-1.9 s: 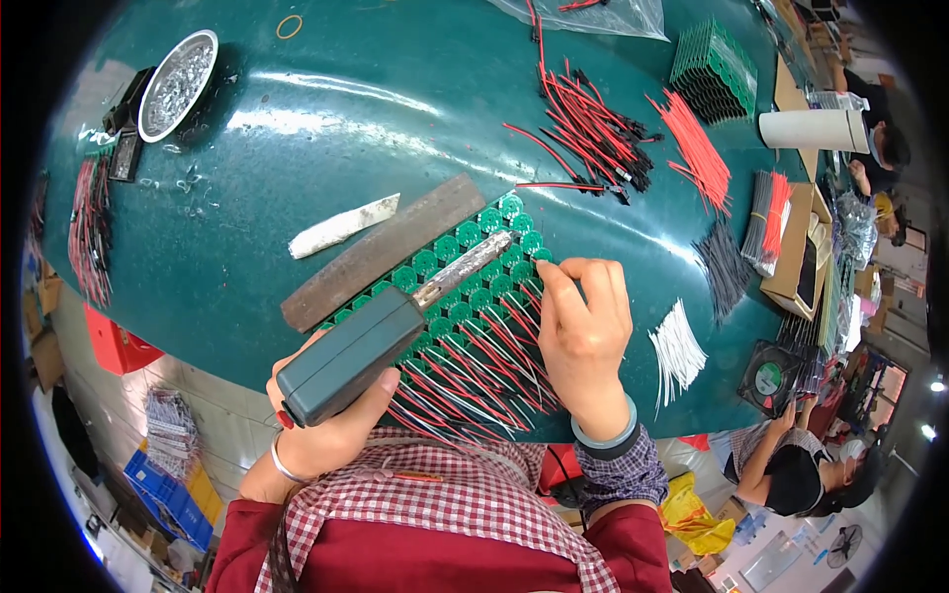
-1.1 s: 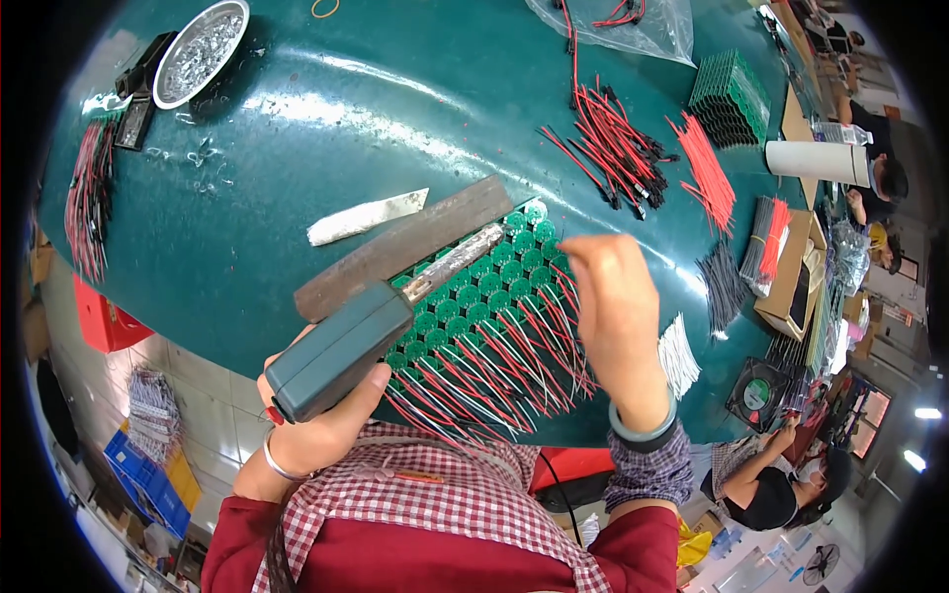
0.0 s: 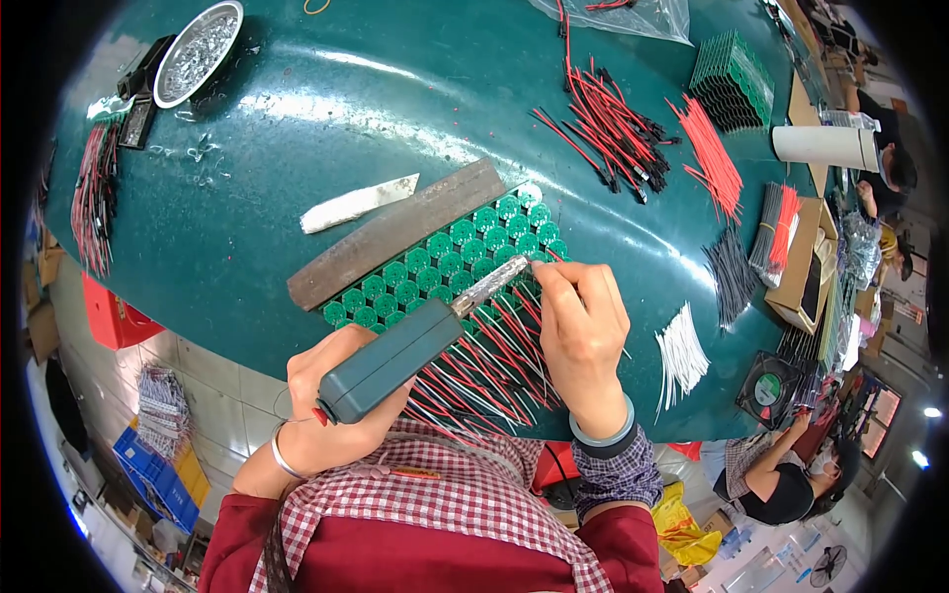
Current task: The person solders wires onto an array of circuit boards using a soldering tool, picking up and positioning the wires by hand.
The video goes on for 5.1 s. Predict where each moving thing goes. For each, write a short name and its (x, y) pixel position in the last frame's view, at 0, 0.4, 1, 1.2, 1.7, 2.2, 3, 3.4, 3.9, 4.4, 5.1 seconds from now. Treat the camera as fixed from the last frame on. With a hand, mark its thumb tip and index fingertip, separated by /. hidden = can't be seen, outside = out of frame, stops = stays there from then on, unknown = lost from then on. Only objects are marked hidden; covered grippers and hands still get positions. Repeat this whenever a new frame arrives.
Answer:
dark green soldering gun: (397, 356) (388, 358) (396, 359) (391, 361) (350, 347) (313, 338) (378, 372) (382, 372) (371, 374) (381, 372) (372, 375)
red wire with black connector: (540, 265) (536, 263) (536, 263) (536, 264) (552, 290) hidden hidden hidden hidden hidden hidden
red wire with black connector: (572, 144) (572, 144) (572, 144) (572, 144) (572, 144) (551, 126) (520, 279) stops
left hand: (403, 378)/(392, 360) (397, 379)/(391, 356) (399, 380)/(391, 360) (398, 381)/(389, 361) (378, 372)/(364, 338) (348, 362)/(331, 327) (387, 390)/(379, 368) (389, 392)/(375, 375) (382, 391)/(375, 368) (390, 391)/(381, 368) (383, 392)/(371, 373)
right hand: (548, 286)/(543, 265) (546, 283)/(543, 264) (545, 286)/(544, 266) (545, 286)/(544, 266) (573, 279)/(567, 262) (554, 132)/(561, 122) (536, 293)/(528, 280) (537, 293)/(527, 280) (531, 292)/(526, 279) stops

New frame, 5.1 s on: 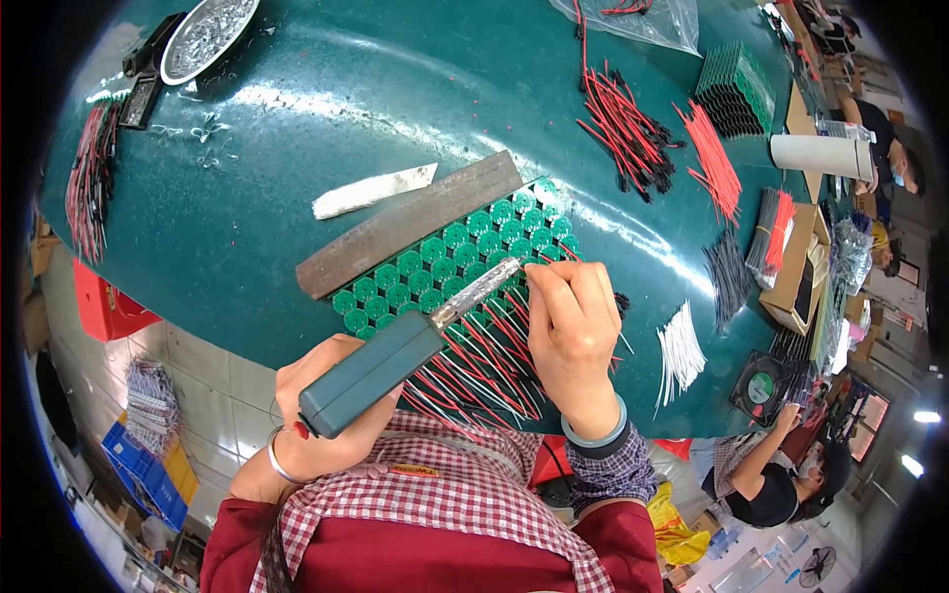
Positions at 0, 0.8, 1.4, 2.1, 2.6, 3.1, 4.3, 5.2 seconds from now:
dark green soldering gun: (380, 368) (358, 360) (336, 350) (353, 364) (376, 377) (373, 379) (361, 379) (338, 361)
red wire with black connector: (529, 268) (532, 266) (559, 301) hidden hidden hidden hidden hidden
red wire with black connector: hidden hidden (597, 135) (541, 269) (515, 278) hidden (514, 277) (553, 296)
red wire with black connector: hidden hidden hidden (626, 226) (626, 226) (626, 226) (626, 226) (607, 228)
left hand: (390, 385)/(379, 365) (381, 381)/(373, 350) (365, 368)/(355, 335) (373, 384)/(367, 353) (383, 393)/(372, 374) (382, 395)/(371, 379) (377, 397)/(368, 374) (359, 382)/(350, 359)
right hand: (537, 284)/(537, 268) (539, 284)/(538, 266) (602, 143)/(608, 135) (556, 283)/(550, 265) (522, 295)/(522, 280) unknown

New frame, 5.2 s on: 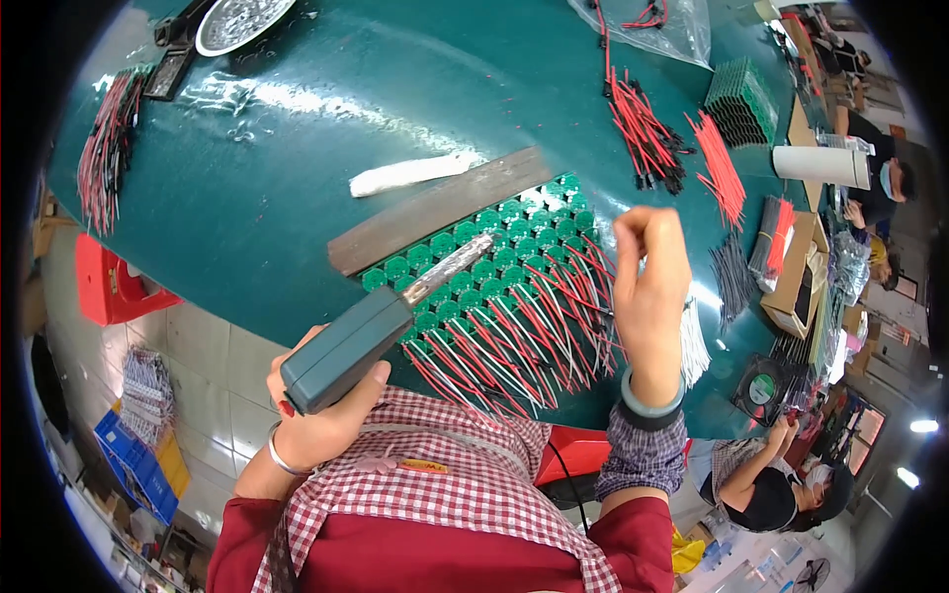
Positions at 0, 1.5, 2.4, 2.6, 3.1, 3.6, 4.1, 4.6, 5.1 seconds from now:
dark green soldering gun: (354, 345) (370, 372) (374, 371) (360, 373) (342, 357) (348, 357) (345, 367) (358, 380) (366, 382)
red wire with black connector: (623, 225) (518, 277) (519, 274) (523, 273) (572, 299) hidden hidden hidden hidden
red wire with black connector: hidden hidden hidden hidden (646, 171) (625, 232) (592, 242) (502, 288) (502, 288)
left hand: (375, 368)/(368, 344) (381, 389)/(374, 370) (384, 389)/(372, 372) (378, 387)/(370, 364) (368, 379)/(356, 350) (372, 377)/(363, 347) (367, 389)/(357, 362) (371, 396)/(365, 373) (376, 397)/(365, 383)
right hand: (614, 232)/(621, 224) (528, 296)/(524, 277) (524, 287)/(525, 273) (526, 288)/(528, 275) (646, 185)/(655, 185) (641, 246)/(653, 238) (600, 259)/(601, 249) (511, 303)/(508, 287) (511, 303)/(507, 287)

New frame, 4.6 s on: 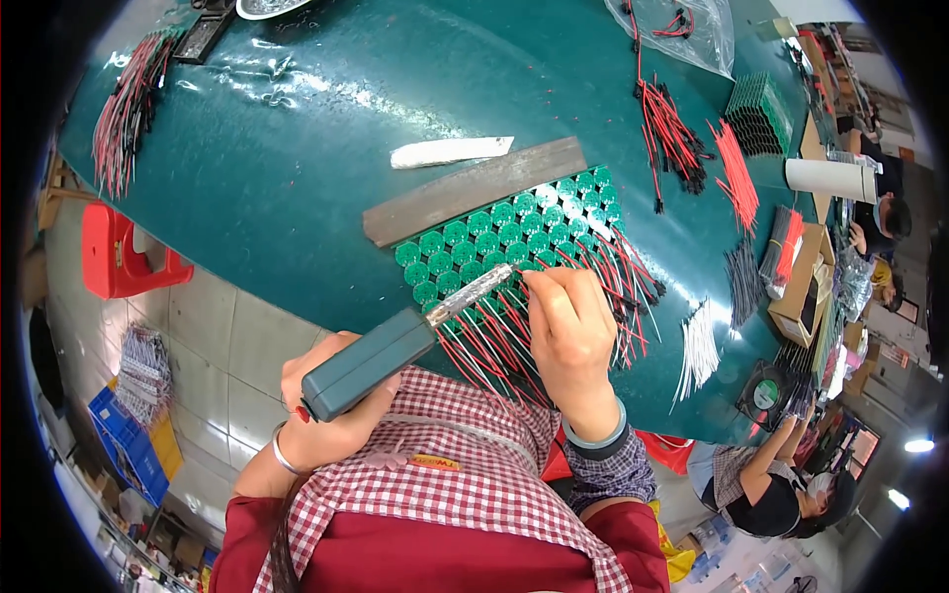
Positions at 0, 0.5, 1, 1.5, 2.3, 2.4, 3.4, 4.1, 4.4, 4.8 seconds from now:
dark green soldering gun: (377, 360) (385, 362) (381, 368) (386, 366) (383, 368) (385, 367) (355, 356) (352, 351) (332, 335) (363, 369)
red wire with black connector: (528, 274) (527, 274) (526, 272) (526, 271) (527, 272) (527, 271) (549, 295) hidden hidden hidden
red wire with black connector: hidden hidden hidden hidden hidden hidden hidden (662, 165) (531, 273) (514, 283)
left hand: (389, 377)/(384, 353) (394, 379)/(384, 364) (388, 382)/(386, 357) (389, 383)/(384, 365) (392, 383)/(390, 356) (393, 381)/(391, 356) (385, 378)/(379, 348) (380, 372)/(372, 342) (379, 386)/(368, 333) (384, 395)/(380, 368)
right hand: (534, 291)/(534, 273) (535, 291)/(533, 273) (537, 291)/(536, 271) (537, 292)/(537, 270) (539, 290)/(537, 270) (538, 291)/(538, 271) (591, 255)/(589, 241) (662, 185)/(665, 181) (542, 291)/(544, 265) (524, 294)/(517, 284)

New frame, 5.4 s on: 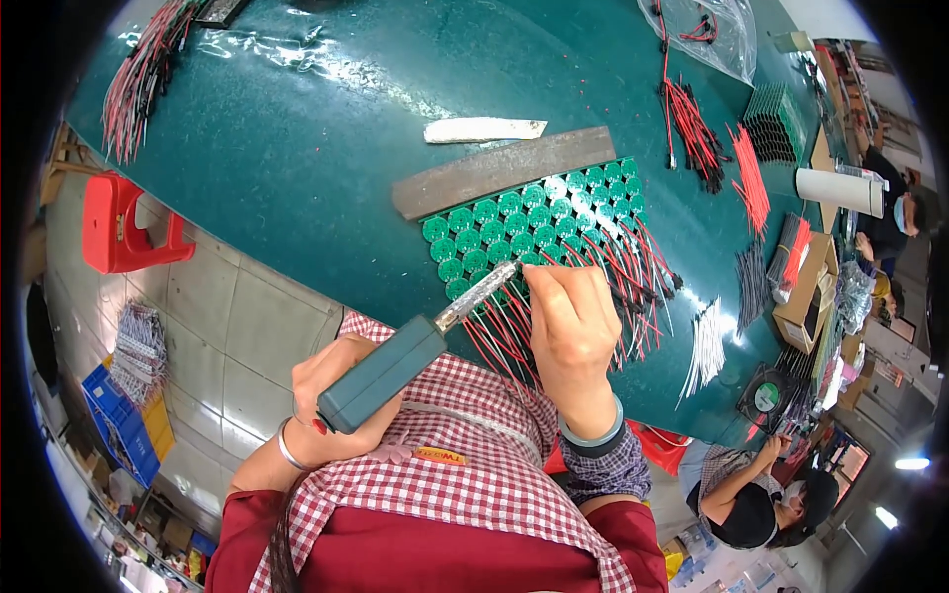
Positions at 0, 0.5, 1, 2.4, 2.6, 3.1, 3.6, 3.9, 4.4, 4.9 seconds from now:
dark green soldering gun: (390, 369) (382, 367) (376, 369) (377, 366) (370, 366) (363, 349) (353, 337) (333, 328) (344, 342) (335, 333)
red wire with black connector: (528, 268) (528, 268) (529, 267) (529, 260) (533, 260) (557, 294) hidden hidden hidden hidden
red wire with black connector: (664, 62) (664, 62) (664, 62) (664, 62) (664, 62) (664, 62) (652, 57) (635, 52) (614, 92) (614, 92)
left hand: (389, 386)/(388, 363) (384, 383)/(384, 363) (386, 381)/(384, 363) (385, 378)/(386, 360) (387, 375)/(388, 357) (385, 367)/(382, 337) (384, 362)/(376, 335) (369, 356)/(345, 323) (379, 364)/(367, 340) (371, 364)/(352, 325)
right hand: (539, 284)/(534, 269) (539, 284)/(535, 267) (541, 288)/(537, 266) (535, 274)/(537, 260) (538, 275)/(541, 261) (682, 100)/(686, 99) (649, 66)/(661, 71) (640, 81)/(644, 68) (686, 149)/(685, 140) (646, 176)/(664, 170)

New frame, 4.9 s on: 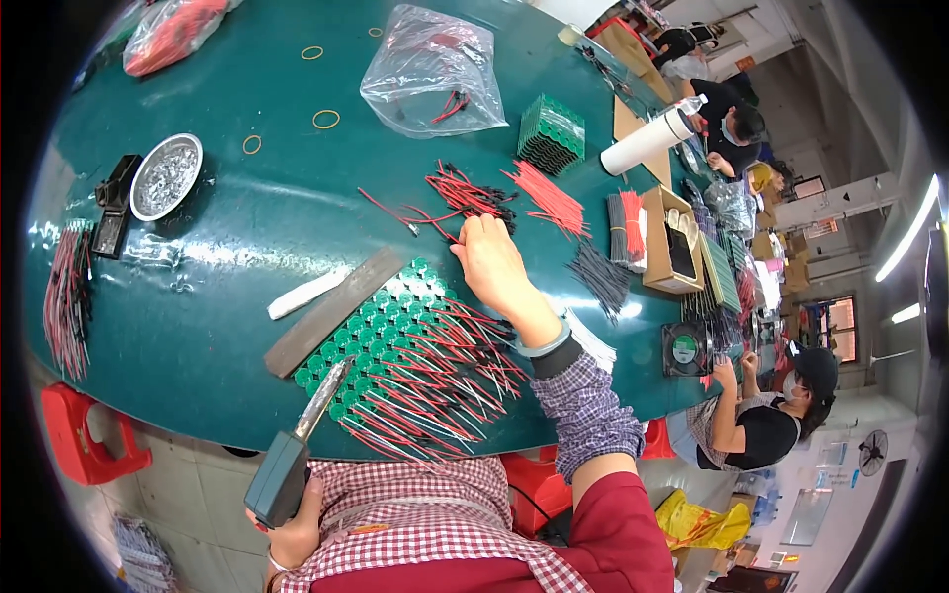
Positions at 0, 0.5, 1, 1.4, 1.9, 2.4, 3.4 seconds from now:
dark green soldering gun: (280, 474) (283, 476) (279, 474) (306, 491) (315, 494) (306, 498) (314, 493)
red wire with black connector: (449, 237) (488, 269) (384, 373) (373, 387) stops
left hand: (316, 489)/(290, 465) (317, 485)/(301, 473) (325, 495)/(303, 470) (326, 503)/(312, 485) (327, 503)/(312, 492) (322, 500)/(309, 485) (323, 502)/(310, 493)
right hand: (457, 252)/(467, 239) (492, 274)/(489, 259) (406, 373)/(394, 362) (392, 396)/(375, 386) (391, 398)/(375, 386) (389, 398)/(375, 386) (384, 392)/(372, 382)

